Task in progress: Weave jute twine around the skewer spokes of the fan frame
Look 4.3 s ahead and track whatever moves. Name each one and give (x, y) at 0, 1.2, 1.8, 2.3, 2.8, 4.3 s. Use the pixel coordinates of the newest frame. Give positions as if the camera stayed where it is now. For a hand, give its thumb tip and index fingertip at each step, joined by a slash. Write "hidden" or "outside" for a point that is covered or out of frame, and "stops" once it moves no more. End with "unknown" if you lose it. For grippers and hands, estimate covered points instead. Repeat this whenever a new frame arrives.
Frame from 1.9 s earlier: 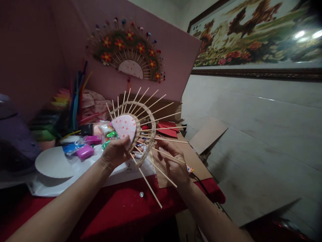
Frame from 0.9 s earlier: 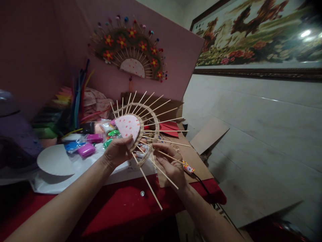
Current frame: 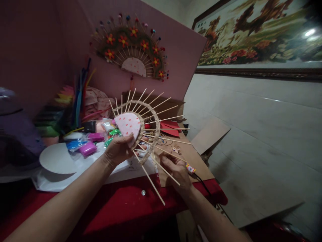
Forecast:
fan frame of wooden skewers with pink dotted center: (138, 126) (139, 127) (139, 128) (139, 127) (139, 127) (106, 115)
left hand: (135, 136)/(143, 132) (138, 139)/(147, 135) (138, 139)/(147, 136) (138, 138)/(145, 135) (136, 138)/(143, 135) (122, 123)/(126, 122)
right hand: (163, 156)/(163, 157) (156, 151)/(154, 147) stops

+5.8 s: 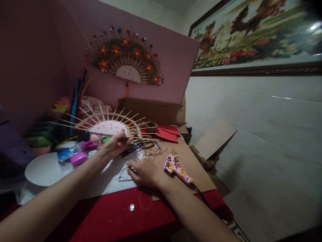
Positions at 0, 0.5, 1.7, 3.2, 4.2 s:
fan frame of wooden skewers with pink dotted center: (110, 126) (125, 122) (128, 128) stops
length of jute twine: (127, 167) (126, 170) (128, 163) (135, 161) (131, 166)
left hand: (126, 131)/(126, 132) (137, 124)/(140, 128) (125, 157)/(130, 157) (122, 161)/(129, 155) (133, 158)/(135, 156)
right hand: (129, 170)/(130, 169) (127, 174)/(128, 172) (133, 159)/(132, 160) (144, 147)/(143, 152) (137, 153)/(139, 156)

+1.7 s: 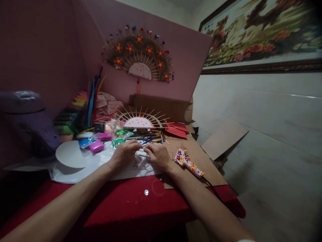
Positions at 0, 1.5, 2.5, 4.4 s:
length of jute twine: (142, 152) (149, 150) (147, 153) (140, 145)
left hand: (138, 147)/(142, 148) (135, 150)/(142, 146) (147, 148)/(148, 147) (123, 129)/(123, 134)
right hand: (145, 150)/(145, 151) (157, 139)/(155, 143) (151, 143)/(152, 147) (169, 131)/(167, 138)

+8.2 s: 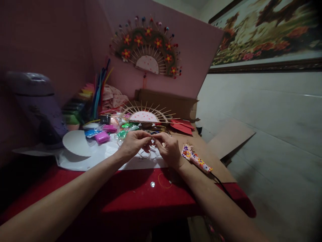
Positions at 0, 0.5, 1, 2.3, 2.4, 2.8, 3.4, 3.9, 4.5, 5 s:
length of jute twine: (151, 142) (152, 142) (152, 141) (151, 141) (151, 141) (151, 143) (144, 134) (145, 137) (153, 141) (149, 139)
left hand: (154, 139)/(154, 139) (155, 140)/(155, 141) (154, 135)/(150, 138) (152, 133)/(145, 139) (153, 134)/(146, 140) (153, 138)/(150, 144) (122, 120)/(121, 125) (128, 126)/(127, 130) (153, 139)/(153, 144) (144, 131)/(145, 136)
right hand: (155, 139)/(151, 138) (156, 140)/(152, 140) (160, 136)/(157, 135) (173, 155)/(162, 161) (171, 153)/(164, 161) (156, 140)/(153, 136) (164, 132)/(164, 135) (163, 132)/(164, 135) (156, 138)/(154, 137) (157, 137)/(155, 138)

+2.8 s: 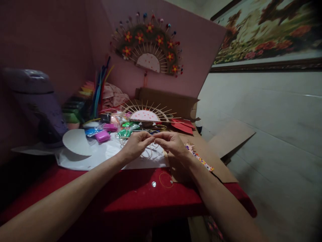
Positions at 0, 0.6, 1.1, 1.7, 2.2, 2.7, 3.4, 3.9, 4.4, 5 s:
length of jute twine: (152, 142) (145, 133) (146, 136) (154, 141) (151, 138) (147, 135) (153, 139) stops
left hand: (155, 137)/(151, 143) (122, 119)/(122, 124) (129, 125)/(128, 128) (154, 138)/(154, 143) (146, 130)/(146, 135) (129, 126)/(132, 127) (152, 135)/(151, 139) (148, 135)/(151, 136) (158, 137)/(155, 142) (157, 136)/(153, 141)
right hand: (157, 139)/(155, 135) (165, 132)/(165, 134) (165, 131)/(165, 134) (157, 137)/(156, 136) (158, 136)/(156, 137) (166, 130)/(165, 133) (159, 134)/(159, 137) (161, 137)/(158, 137) (161, 136)/(157, 137) (157, 136)/(155, 136)

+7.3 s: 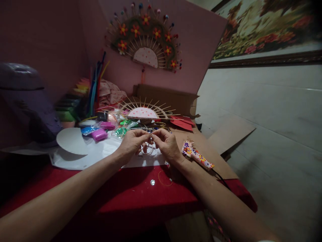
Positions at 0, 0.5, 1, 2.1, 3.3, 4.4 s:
right hand: (152, 135)/(151, 137) (157, 129)/(154, 139) (153, 132)/(154, 140) (152, 136)/(151, 140) (150, 136)/(153, 138) (152, 134)/(154, 135)

